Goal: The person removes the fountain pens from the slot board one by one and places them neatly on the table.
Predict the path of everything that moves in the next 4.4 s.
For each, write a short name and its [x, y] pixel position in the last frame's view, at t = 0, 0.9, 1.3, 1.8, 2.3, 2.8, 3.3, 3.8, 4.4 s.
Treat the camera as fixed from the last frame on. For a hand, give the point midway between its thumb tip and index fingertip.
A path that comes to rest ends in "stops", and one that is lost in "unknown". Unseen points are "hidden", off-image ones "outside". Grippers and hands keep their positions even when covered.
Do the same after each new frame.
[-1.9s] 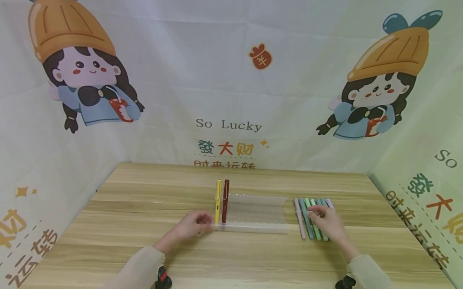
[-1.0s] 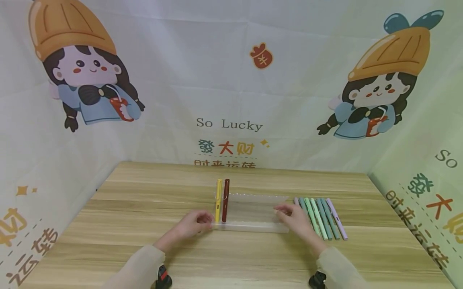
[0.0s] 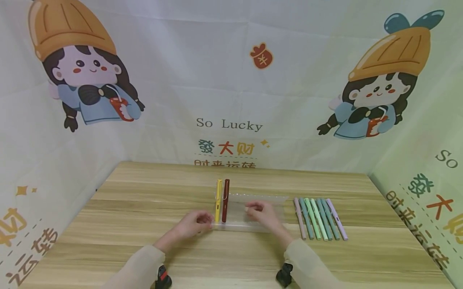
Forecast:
dark red fountain pen: [226, 201] [226, 201] [225, 200] [225, 200] [229, 197] [241, 199] [255, 202] [273, 204] [293, 205]
right hand: [240, 203] [225, 202] [222, 200] [221, 200] [225, 195] [235, 196] [248, 198] [265, 199] [284, 199]

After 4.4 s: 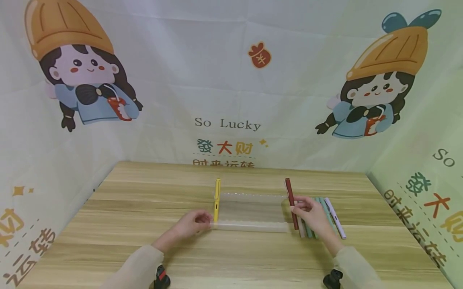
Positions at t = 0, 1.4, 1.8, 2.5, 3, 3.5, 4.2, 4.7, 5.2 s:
dark red fountain pen: [292, 204] [328, 211] [338, 212] [344, 217] stops
right hand: [283, 198] [316, 204] [325, 205] [331, 210] [330, 211] [328, 211] [330, 207] [316, 204] [300, 205]

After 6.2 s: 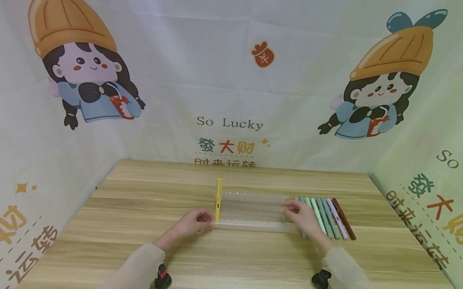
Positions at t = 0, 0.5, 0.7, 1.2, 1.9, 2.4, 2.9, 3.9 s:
right hand: [274, 203] [260, 199] [255, 198] [245, 199] [233, 199] [225, 199] [218, 199] [214, 197]

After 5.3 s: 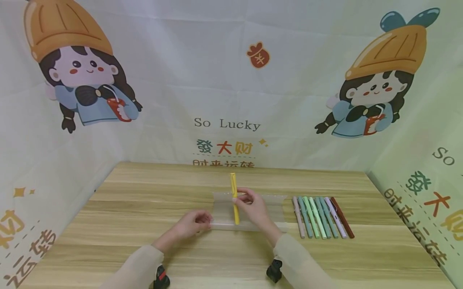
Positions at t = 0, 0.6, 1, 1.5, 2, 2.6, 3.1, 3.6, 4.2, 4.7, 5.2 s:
yellow fountain pen: [235, 198] [256, 200] [273, 197] [294, 197] [312, 200] [335, 204] [352, 209] [355, 214] [352, 218] stops
right hand: [229, 191] [248, 192] [264, 190] [284, 189] [300, 191] [321, 195] [338, 200] [339, 206] [337, 209] stops

